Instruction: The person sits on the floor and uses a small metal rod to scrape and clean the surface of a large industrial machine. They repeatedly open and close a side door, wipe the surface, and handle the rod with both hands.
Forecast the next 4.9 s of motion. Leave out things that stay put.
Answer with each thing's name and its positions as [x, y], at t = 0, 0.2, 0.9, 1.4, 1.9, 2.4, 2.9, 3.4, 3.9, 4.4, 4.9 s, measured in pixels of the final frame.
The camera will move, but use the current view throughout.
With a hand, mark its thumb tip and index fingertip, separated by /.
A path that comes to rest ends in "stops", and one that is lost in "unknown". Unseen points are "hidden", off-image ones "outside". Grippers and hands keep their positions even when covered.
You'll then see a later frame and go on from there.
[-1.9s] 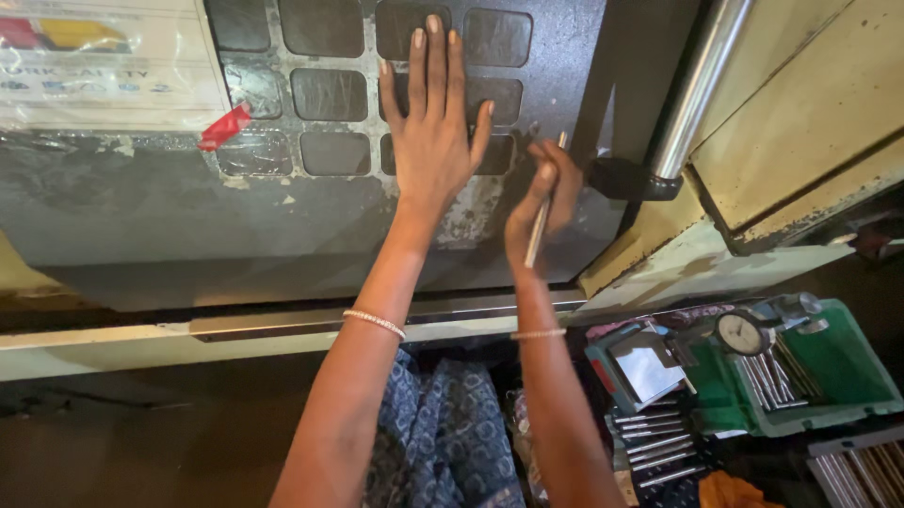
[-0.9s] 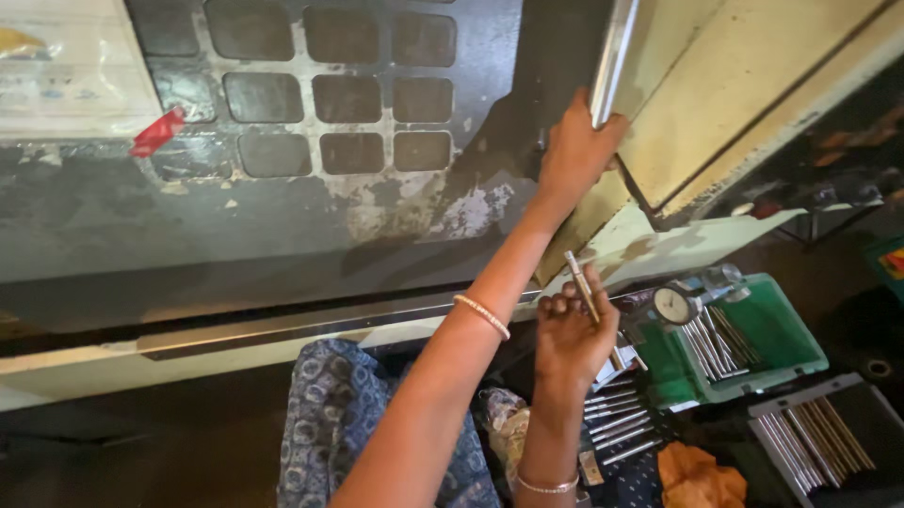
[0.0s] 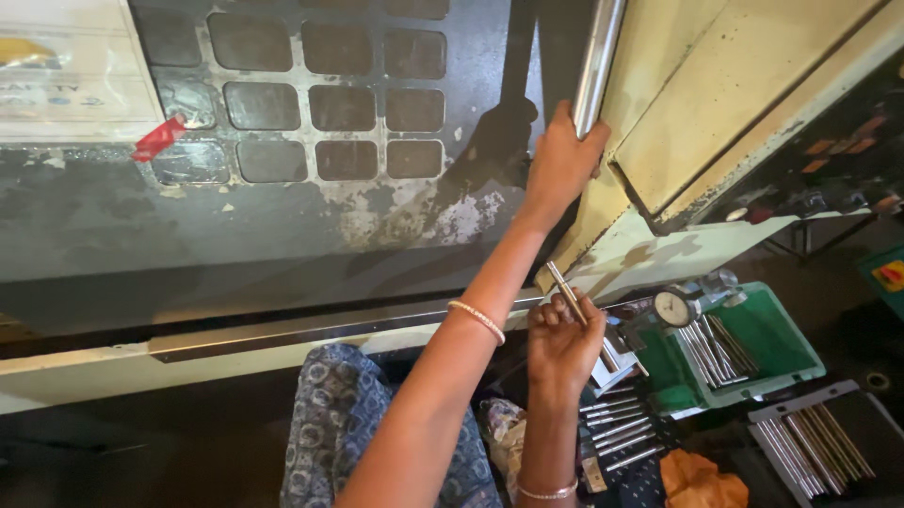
small steel rod: [582, 313] [577, 302] [585, 312] [603, 342] [578, 300] [584, 314] [579, 314] [591, 302] [596, 297] stops
right hand: [591, 301]/[575, 296] [585, 292]/[575, 280] [598, 302]/[582, 296] [594, 289]/[604, 326] [591, 301]/[585, 307] [599, 306]/[578, 280] [591, 306]/[574, 281] [611, 306]/[601, 286] [613, 301]/[606, 290] [607, 299]/[595, 305] [607, 296]/[592, 294]

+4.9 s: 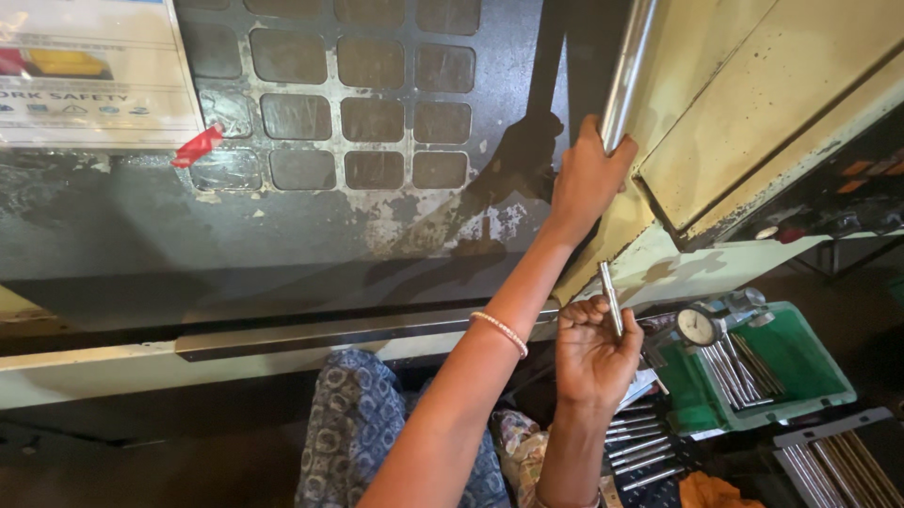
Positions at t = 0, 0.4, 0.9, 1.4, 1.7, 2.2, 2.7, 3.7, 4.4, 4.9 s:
small steel rod: [614, 308] [612, 317] [603, 314] [608, 318] [607, 319] [607, 320] [607, 323] [605, 330] stops
left hand: [631, 138]/[612, 133] [631, 138]/[611, 135] [629, 138]/[608, 133] [628, 138]/[603, 126] [629, 137]/[608, 131] [628, 136]/[607, 132] [628, 137]/[604, 128] [630, 137]/[592, 115] [629, 137]/[597, 119] [626, 135]/[600, 121]

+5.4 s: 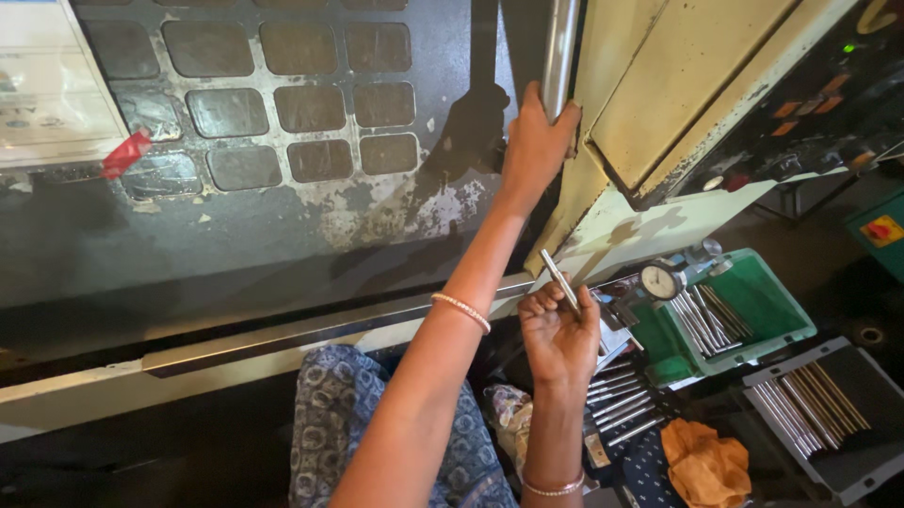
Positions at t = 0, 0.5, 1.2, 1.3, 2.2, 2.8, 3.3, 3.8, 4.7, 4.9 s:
gray sliding machine door with grid window and steel handle: [284, 165] [284, 165] [284, 165] [284, 165] [284, 165] [284, 165] [284, 163] [194, 174] outside outside
small steel rod: [572, 299] [570, 300] [576, 297] [575, 298] [573, 297] [574, 297] [577, 295] [544, 276] [280, 172] [236, 152]
left hand: [576, 103]/[545, 86] [576, 103]/[545, 86] [576, 102]/[544, 86] [576, 102]/[542, 84] [575, 104]/[550, 90] [575, 103]/[548, 90] [576, 103]/[549, 90] [499, 110]/[473, 95] outside outside
right hand: [587, 289]/[567, 281] [587, 288]/[566, 280] [590, 288]/[569, 279] [590, 288]/[569, 279] [588, 287]/[568, 279] [589, 290]/[568, 280] [592, 289]/[571, 283] [566, 271]/[546, 273] [336, 125]/[306, 156] [260, 94]/[244, 110]

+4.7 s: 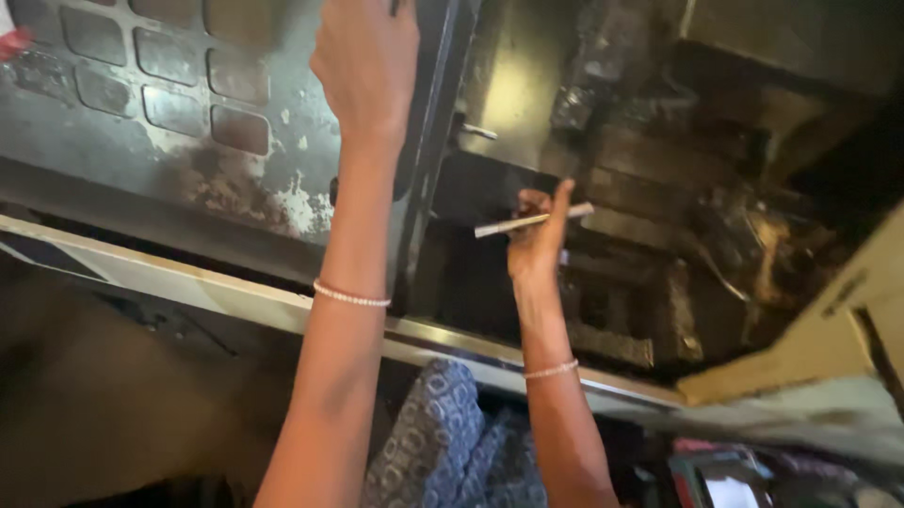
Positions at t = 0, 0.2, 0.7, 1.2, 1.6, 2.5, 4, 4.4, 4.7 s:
gray sliding machine door with grid window and steel handle: [177, 120] [152, 109] [150, 115] [150, 108] [148, 109] [155, 106] [154, 114] [231, 132] [343, 155]
small steel rod: [534, 220] [485, 177] [497, 140] [477, 128] [470, 125] [475, 121] [490, 141] hidden hidden
small steel rod: [480, 133] [480, 133] [473, 150] [466, 166] [503, 149] [503, 163] [541, 309] [577, 353] [642, 381]
left hand: outside/[381, 12] outside outside outside outside outside/[353, 5] [380, 117]/[360, 113] [488, 144]/[467, 122] [641, 191]/[613, 166]
right hand: [573, 181]/[528, 195] [510, 126]/[487, 133] [554, 111]/[527, 104] [509, 97]/[489, 108] [503, 110]/[514, 114] [494, 119]/[501, 116] [535, 273]/[548, 262] [586, 310]/[587, 307] [664, 336]/[650, 337]

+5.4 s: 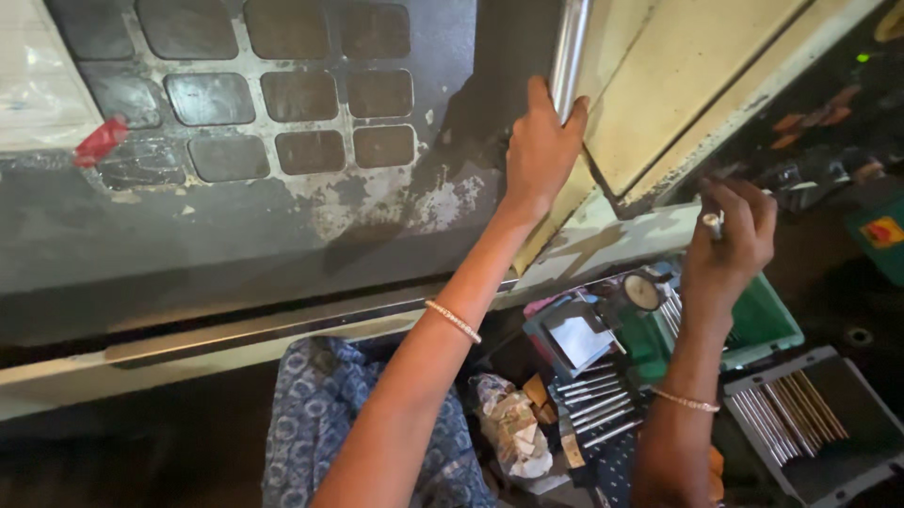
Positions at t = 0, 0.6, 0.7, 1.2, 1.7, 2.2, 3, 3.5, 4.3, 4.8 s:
small steel rod: [713, 223] [737, 243] [704, 265] [600, 325] [604, 342] [607, 338] [610, 337] [611, 314] [440, 364] [517, 326]
flat metal snap gauge: hidden hidden hidden hidden hidden hidden hidden hidden [449, 338] [482, 328]
left hand: [582, 100]/[548, 89] [578, 133]/[553, 106] [580, 140]/[551, 121] [588, 154]/[555, 147] [587, 155]/[554, 152] [581, 144]/[546, 131] [580, 145]/[544, 120] [574, 159]/[544, 126] [430, 311]/[453, 313] [464, 323]/[472, 334]
right hand: [708, 211]/[708, 190] [700, 223]/[710, 213] [669, 268]/[676, 252] [579, 329]/[584, 324] [571, 338]/[577, 334] [574, 330]/[580, 326] [581, 316]/[588, 310] [600, 317]/[628, 312] [453, 369]/[461, 347] [496, 330]/[493, 334]

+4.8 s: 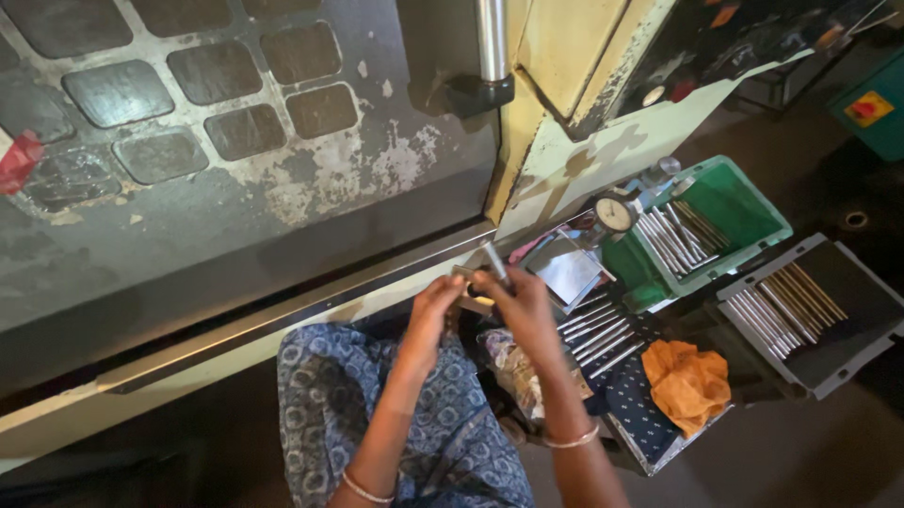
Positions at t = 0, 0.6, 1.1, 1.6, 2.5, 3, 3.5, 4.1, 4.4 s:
small steel rod: [500, 270] [503, 274] [502, 282] [509, 281] [490, 280] [482, 286] [514, 332] [481, 281] [496, 280]
flat metal snap gauge: [468, 279] [478, 290] [483, 294] [493, 290] [487, 272] [481, 267] [449, 258] [453, 265] [457, 266]
left hand: [448, 279]/[460, 288] [468, 273]/[477, 284] [474, 274]/[480, 281] [484, 270]/[498, 272] [473, 248]/[489, 255] [478, 240]/[490, 250] [436, 229]/[449, 241] [421, 242]/[447, 240] [416, 245]/[438, 234]
right hand: [479, 278]/[478, 283] [516, 289]/[511, 278] [519, 299]/[512, 294] [512, 307]/[506, 274] [482, 309]/[486, 287] [470, 304]/[468, 288] [483, 309]/[493, 324] [465, 295]/[466, 311] [477, 298]/[471, 299]

